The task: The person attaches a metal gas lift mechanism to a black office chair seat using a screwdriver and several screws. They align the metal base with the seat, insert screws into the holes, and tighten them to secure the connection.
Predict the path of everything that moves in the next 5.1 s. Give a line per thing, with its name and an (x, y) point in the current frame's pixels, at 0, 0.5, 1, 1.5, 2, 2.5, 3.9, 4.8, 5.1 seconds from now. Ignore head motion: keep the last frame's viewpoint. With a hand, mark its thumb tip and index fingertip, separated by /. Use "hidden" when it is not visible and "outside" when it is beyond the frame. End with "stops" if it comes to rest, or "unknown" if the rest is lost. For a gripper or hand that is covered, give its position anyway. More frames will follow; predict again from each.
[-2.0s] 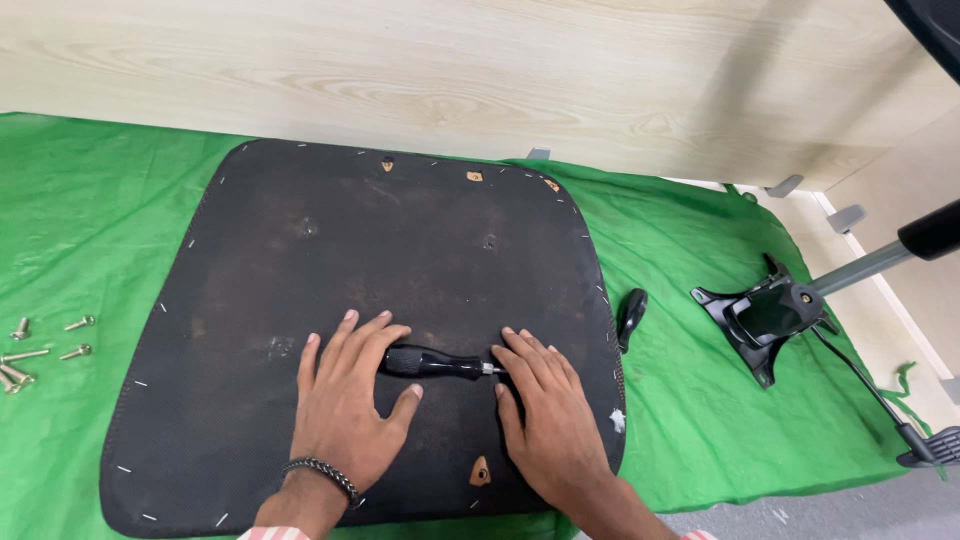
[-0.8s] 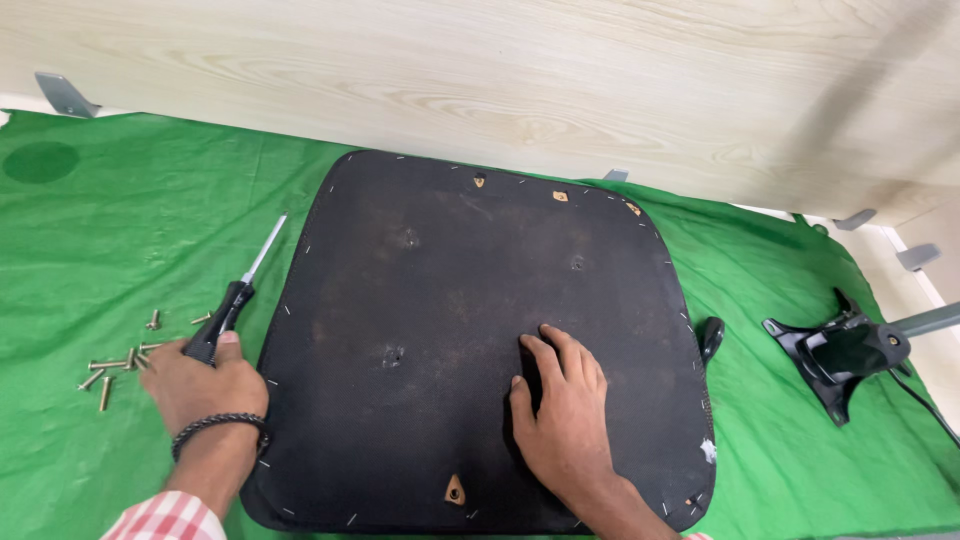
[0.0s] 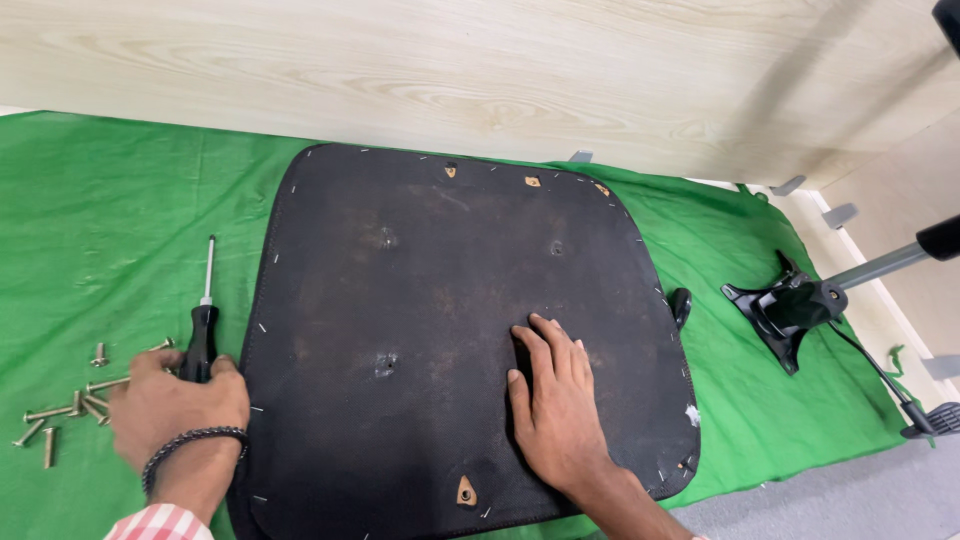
black-handled screwdriver: (204, 320) (247, 326) stops
gas lift mechanism with metal mounting plate: (821, 291) (821, 291) (821, 291) (821, 291) (821, 291) (821, 291) (771, 281) (796, 276) (780, 269)
left hand: (223, 368)/(173, 365) (258, 349)/(210, 344) (618, 342)/(591, 298) (753, 380)/(732, 343) (726, 366)/(711, 342) (750, 358)/(733, 328) (778, 307)/(750, 273) (800, 288)/(793, 245) (780, 283)/(776, 232)
right hand: (514, 375)/(523, 327) (536, 406)/(532, 349) (634, 429)/(619, 380) (724, 449)/(709, 425) (773, 394)/(771, 370) (799, 382)/(807, 357) (804, 333)/(799, 361) (827, 333)/(818, 362) (813, 332)/(803, 358)

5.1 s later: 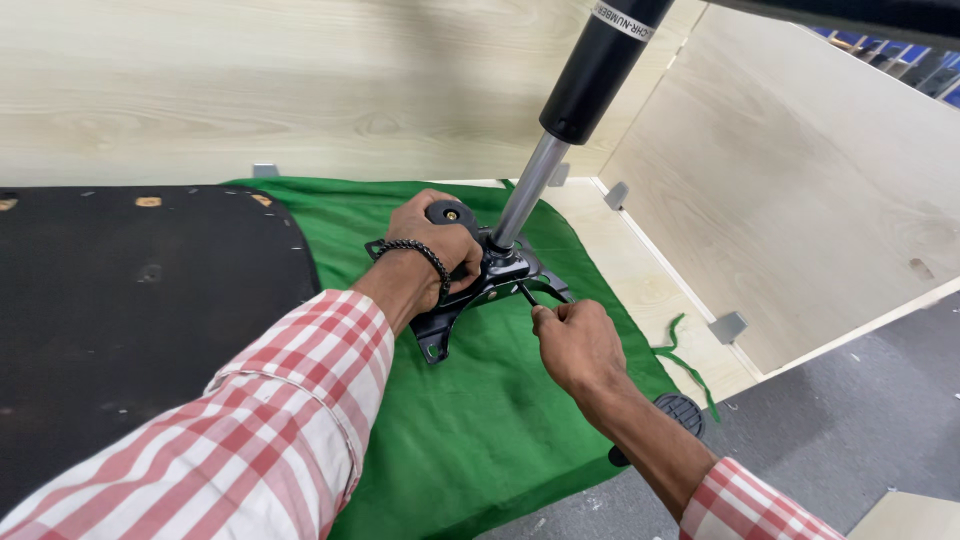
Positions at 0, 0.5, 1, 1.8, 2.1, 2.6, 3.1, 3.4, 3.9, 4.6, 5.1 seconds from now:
gas lift mechanism with metal mounting plate: (498, 247) (323, 261) (107, 317) (75, 322) (83, 323) (77, 321) (73, 338) (45, 364) (22, 358) outside outside
left hand: (480, 262)/(467, 207) (305, 281)/(298, 206) (101, 338)/(106, 254) (57, 337)/(66, 261) (66, 338)/(79, 256) (79, 316)/(31, 234) (44, 320)/outside (37, 366)/outside (17, 522)/outside (7, 519)/outside outside
right hand: (538, 308)/(541, 339) (396, 330)/(403, 361) (223, 386)/(243, 418) (180, 395)/(198, 420) (177, 411)/(176, 436) (169, 405)/(156, 433) (161, 453)/(156, 442) (122, 514)/(123, 468) (109, 498)/(117, 457) outside/(134, 471) (91, 538)/(138, 473)

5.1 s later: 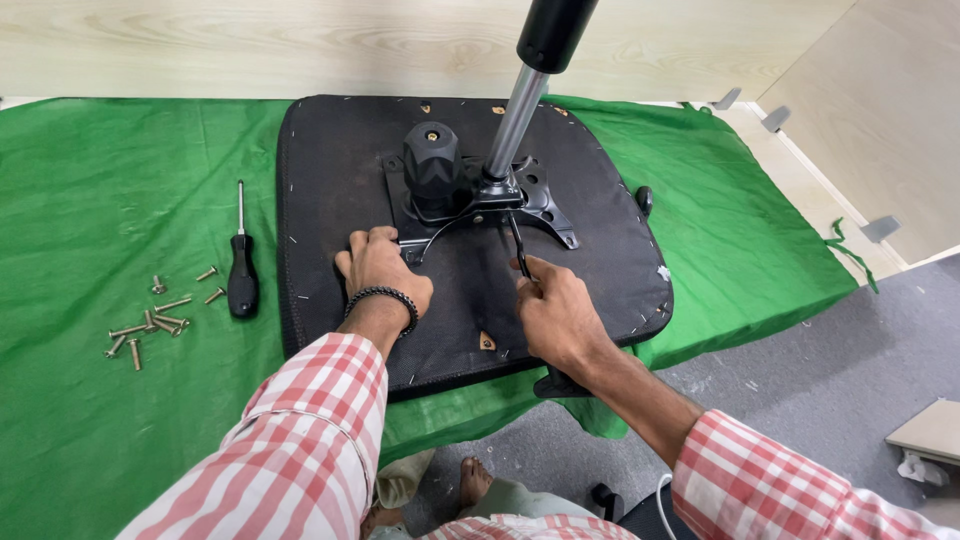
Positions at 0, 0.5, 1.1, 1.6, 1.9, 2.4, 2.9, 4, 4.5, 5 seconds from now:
left hand: (412, 293)/(392, 238) (416, 286)/(390, 243) (413, 281)/(390, 241) (416, 278)/(392, 243) (416, 275)/(391, 245) (415, 276)/(392, 246) (412, 279)/(392, 239) (404, 281)/(374, 237) (434, 286)/(381, 236) (443, 273)/(381, 222)
right hand: (529, 283)/(520, 263) (530, 283)/(521, 263) (528, 283)/(519, 264) (530, 287)/(518, 266) (532, 285)/(521, 266) (532, 286)/(522, 266) (528, 285)/(519, 265) (538, 277)/(542, 280) (551, 289)/(556, 264) (563, 264)/(561, 228)

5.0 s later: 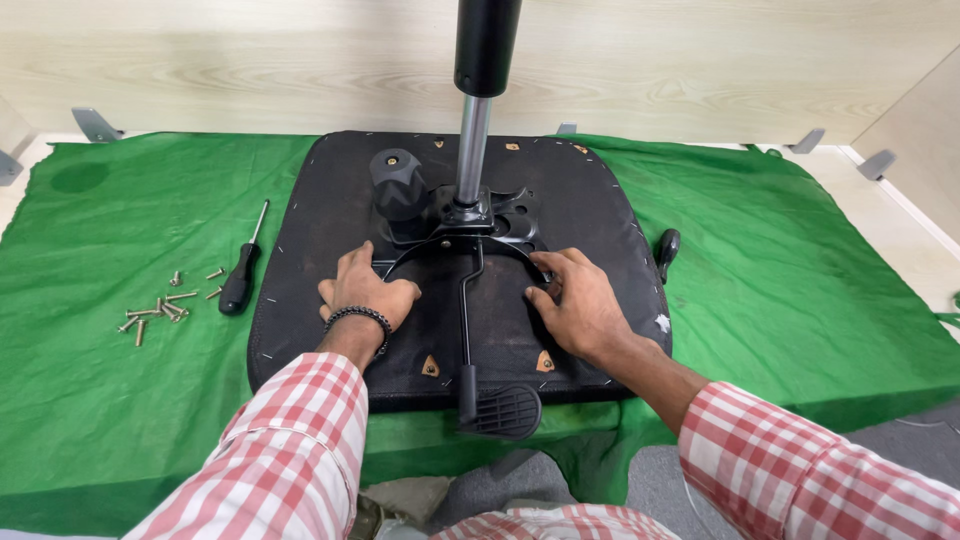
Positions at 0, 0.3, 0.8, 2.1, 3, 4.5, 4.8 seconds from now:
left hand: (414, 296)/(365, 245) (392, 291)/(359, 249) (394, 293)/(359, 253) (398, 291)/(366, 253) (400, 319)/(374, 281) (240, 309)/(243, 296) (244, 314)/(239, 300)
right hand: (532, 295)/(536, 258) (528, 283)/(535, 270) (535, 277)/(540, 283) (533, 278)/(538, 283) (533, 280)/(532, 273) (341, 333)/(348, 319) (342, 330)/(348, 322)

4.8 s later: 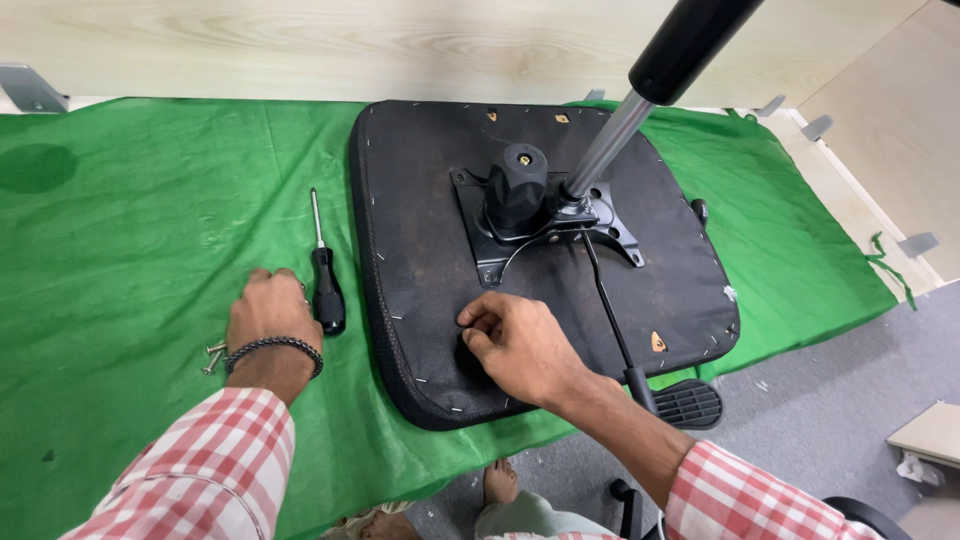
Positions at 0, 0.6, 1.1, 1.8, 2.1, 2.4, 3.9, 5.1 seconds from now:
short metal screw: hidden (432, 261) (494, 268) (495, 274) (496, 273) (492, 263) (496, 266) hidden
left hand: (306, 318)/(294, 302) (440, 264)/(438, 251) (493, 275)/(492, 257) (492, 281)/(496, 270) (496, 279)/(498, 267) (491, 273)/(491, 258) (480, 291)/(479, 253) (477, 289)/(479, 255)
right hand: (472, 336)/(466, 325) (471, 327)/(464, 319) (513, 320)/(506, 308) (520, 312)/(512, 301) (517, 299)/(509, 287) (516, 279)/(510, 266) (497, 272)/(494, 265) (488, 278)/(507, 275)

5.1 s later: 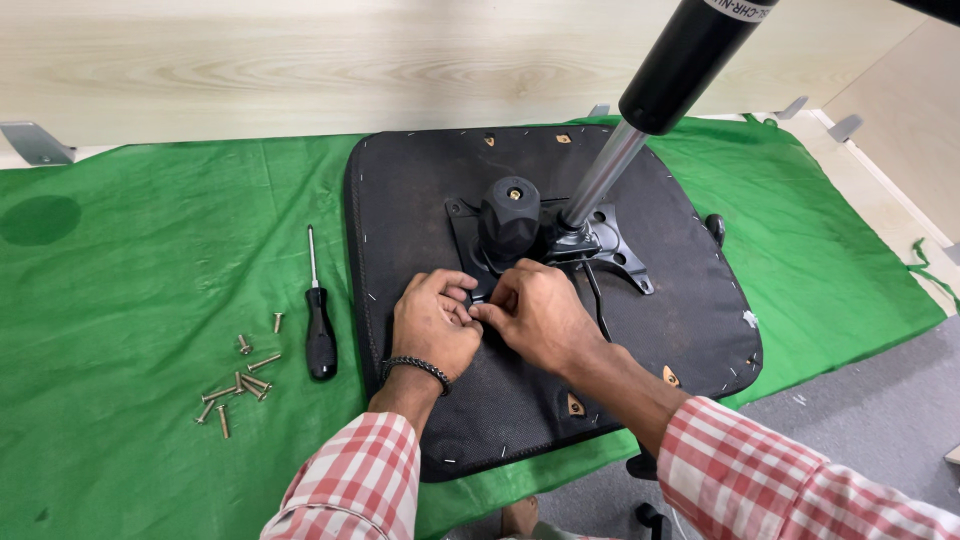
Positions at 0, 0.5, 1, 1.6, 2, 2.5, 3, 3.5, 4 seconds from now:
black-handled screwdriver: (317, 303) (317, 303) (317, 303) (317, 303) (317, 303) (317, 303) (313, 303) (306, 305) (413, 314)
left hand: (471, 324)/(472, 288) (475, 327)/(473, 289) (475, 328)/(472, 289) (476, 331)/(470, 289) (476, 335)/(470, 291) (469, 350)/(471, 320) (333, 357)/(311, 332) (326, 333)/(282, 349) (394, 368)/(386, 331)
right hand: (479, 315)/(500, 310) (485, 312)/(497, 305) (484, 312)/(501, 306) (488, 316)/(483, 299) (491, 317)/(485, 300) (490, 321)/(494, 300) (499, 340)/(506, 321) (498, 362)/(504, 335) (498, 356)/(517, 291)

